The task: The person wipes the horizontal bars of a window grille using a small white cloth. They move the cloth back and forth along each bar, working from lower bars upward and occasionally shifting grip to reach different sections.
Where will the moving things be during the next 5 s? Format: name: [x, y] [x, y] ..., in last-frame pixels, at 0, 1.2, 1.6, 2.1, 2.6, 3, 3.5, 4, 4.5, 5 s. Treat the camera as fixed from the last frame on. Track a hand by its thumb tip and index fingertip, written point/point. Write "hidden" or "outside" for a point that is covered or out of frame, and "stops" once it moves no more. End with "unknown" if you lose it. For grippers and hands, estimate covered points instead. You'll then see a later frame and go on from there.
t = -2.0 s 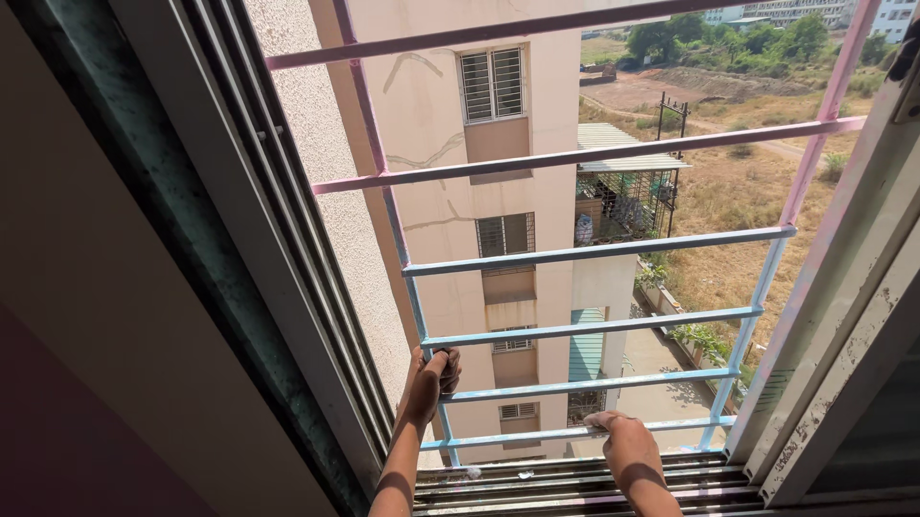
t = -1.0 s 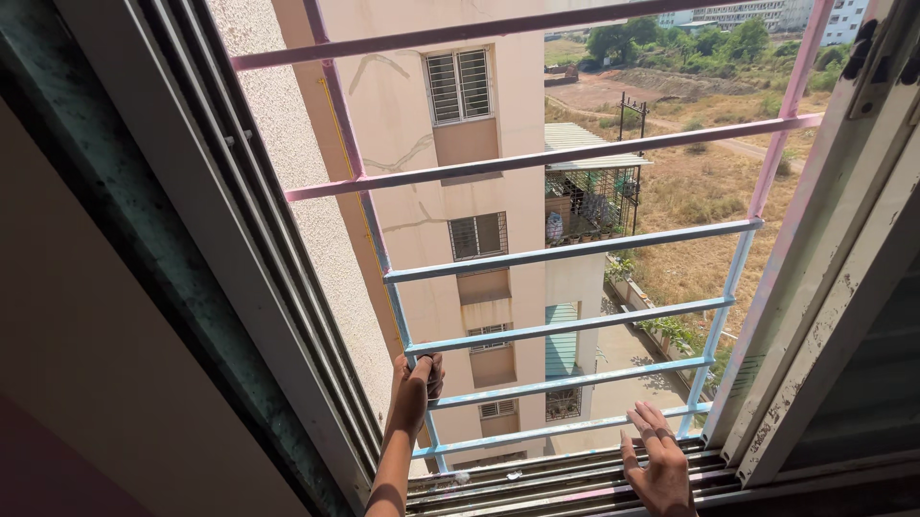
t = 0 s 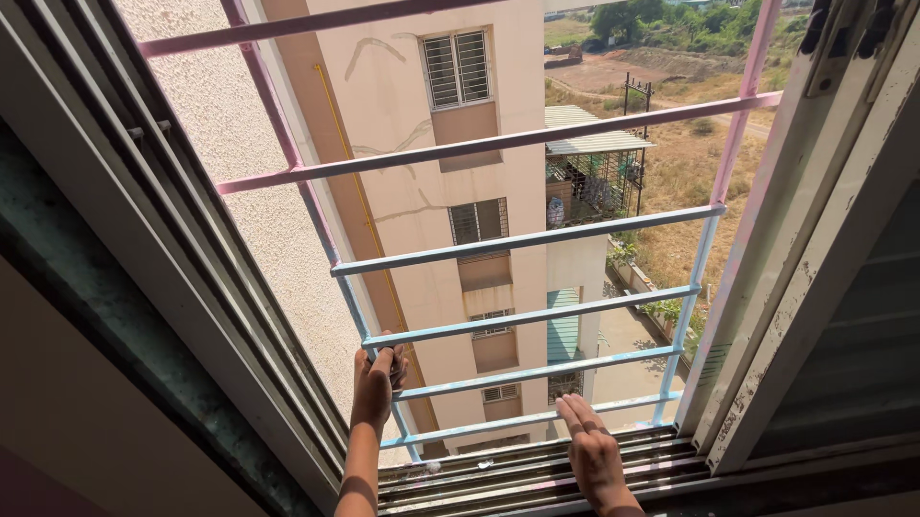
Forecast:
right hand: [590, 424]/[571, 393] [504, 445]/[491, 414] [472, 452]/[460, 421] [483, 447]/[477, 415] [452, 446]/[443, 417] [498, 440]/[485, 413] [594, 426]/[578, 395] [638, 423]/[630, 390] [632, 415]/[619, 388] [609, 429]/[601, 394]

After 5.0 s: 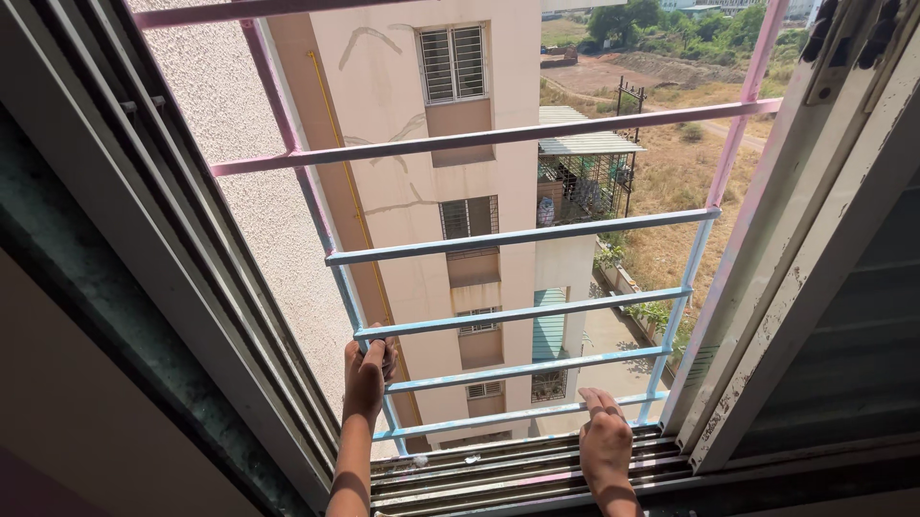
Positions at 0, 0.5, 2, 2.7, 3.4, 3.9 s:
left hand: [382, 342]/[385, 354] [385, 345]/[386, 359] [387, 343]/[390, 354] [391, 340]/[397, 353] [399, 337]/[408, 346] [400, 338]/[405, 348]
right hand: [596, 426]/[588, 392] [555, 428]/[540, 404] [581, 430]/[564, 401] [551, 429]/[538, 405] [515, 431]/[506, 405] [513, 428]/[507, 402]

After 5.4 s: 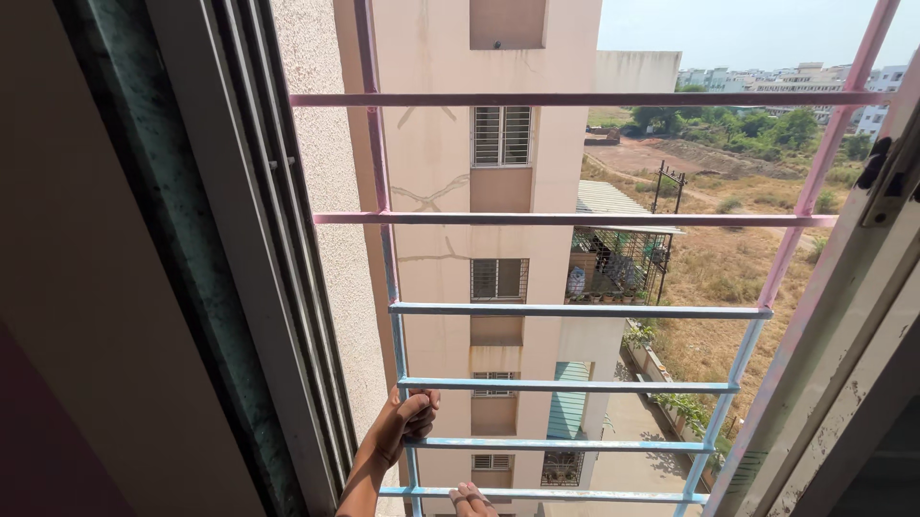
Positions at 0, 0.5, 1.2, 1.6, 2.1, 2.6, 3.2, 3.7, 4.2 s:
left hand: [428, 398]/[430, 408] [429, 399]/[430, 412] [430, 400]/[433, 410] [429, 399]/[431, 410] [422, 395]/[432, 407] [419, 394]/[430, 403] [412, 396]/[426, 404] stops
right hand: [445, 477]/[436, 456] [519, 478]/[512, 453] [534, 491]/[526, 463] [543, 484]/[541, 453] [594, 491]/[580, 458] [595, 499]/[574, 460] [606, 503]/[583, 462] [606, 511]/[608, 463] [593, 502]/[576, 467]

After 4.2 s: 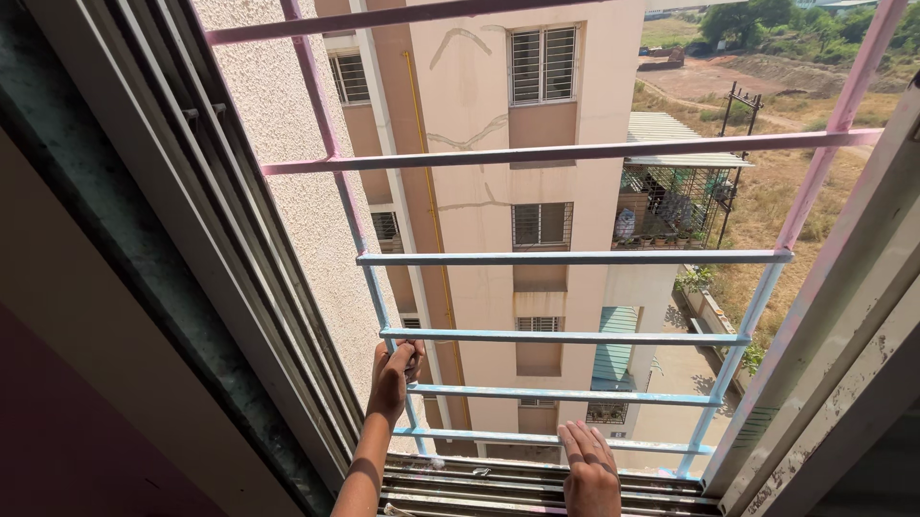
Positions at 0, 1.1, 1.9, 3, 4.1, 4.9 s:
left hand: [409, 345]/[419, 357] [413, 346]/[425, 358] [421, 352]/[431, 363] [429, 375]/[439, 387] [430, 383]/[453, 344] [429, 378]/[458, 362]
right hand: [599, 447]/[582, 414] [613, 467]/[610, 422] [595, 463]/[584, 422] [625, 464]/[626, 421] [418, 462]/[404, 450] [725, 182]/[706, 134]

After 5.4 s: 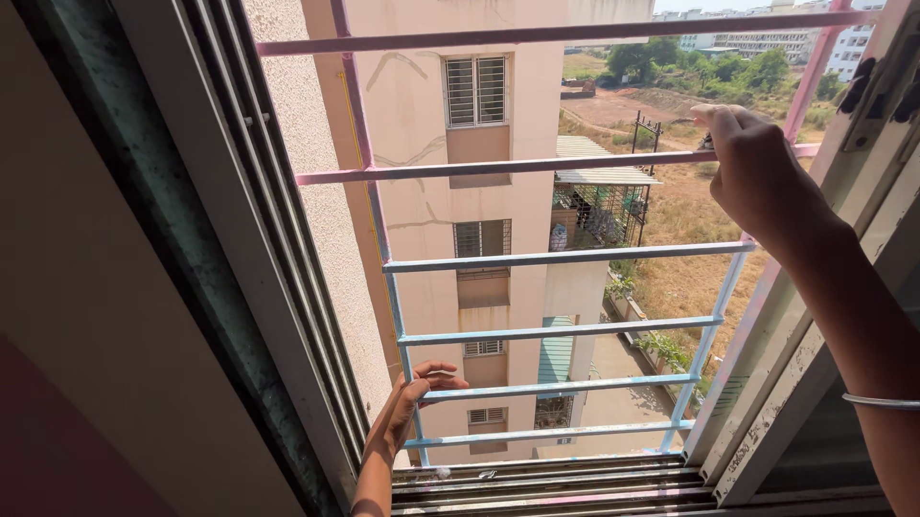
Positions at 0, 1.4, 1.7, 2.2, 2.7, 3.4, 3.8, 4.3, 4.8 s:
left hand: [437, 382]/[458, 370] [428, 377]/[435, 386] [422, 375]/[425, 387] [416, 374]/[427, 385] [419, 378]/[426, 389] [427, 378]/[428, 392] [429, 376]/[427, 389] stops
right hand: [719, 164]/[689, 122] [702, 180]/[683, 145] [631, 183]/[603, 148] [729, 182]/[720, 131] [638, 188]/[604, 137] [631, 215]/[607, 157] [672, 181]/[648, 136] [613, 157]/[606, 144] [533, 191]/[504, 165]

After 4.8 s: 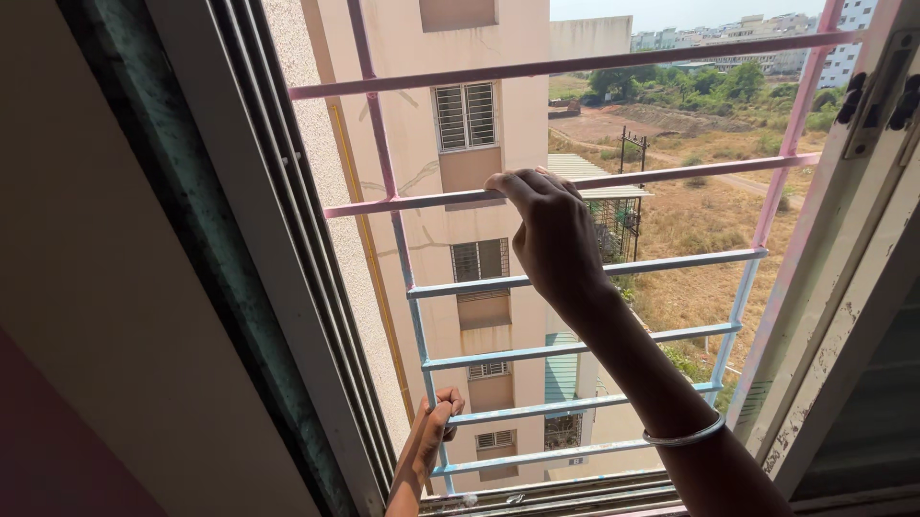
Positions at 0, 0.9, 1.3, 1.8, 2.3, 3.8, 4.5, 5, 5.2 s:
small white cloth: hidden hidden [544, 192] [548, 193] [473, 203] [404, 208] hidden hidden hidden
right hand: [547, 211]/[518, 187] [560, 223]/[542, 171] [565, 205]/[534, 185] [555, 197]/[545, 180] [494, 202]/[481, 198] [430, 199]/[403, 205] [463, 221]/[429, 195] [534, 196]/[510, 180] [451, 218]/[423, 199]

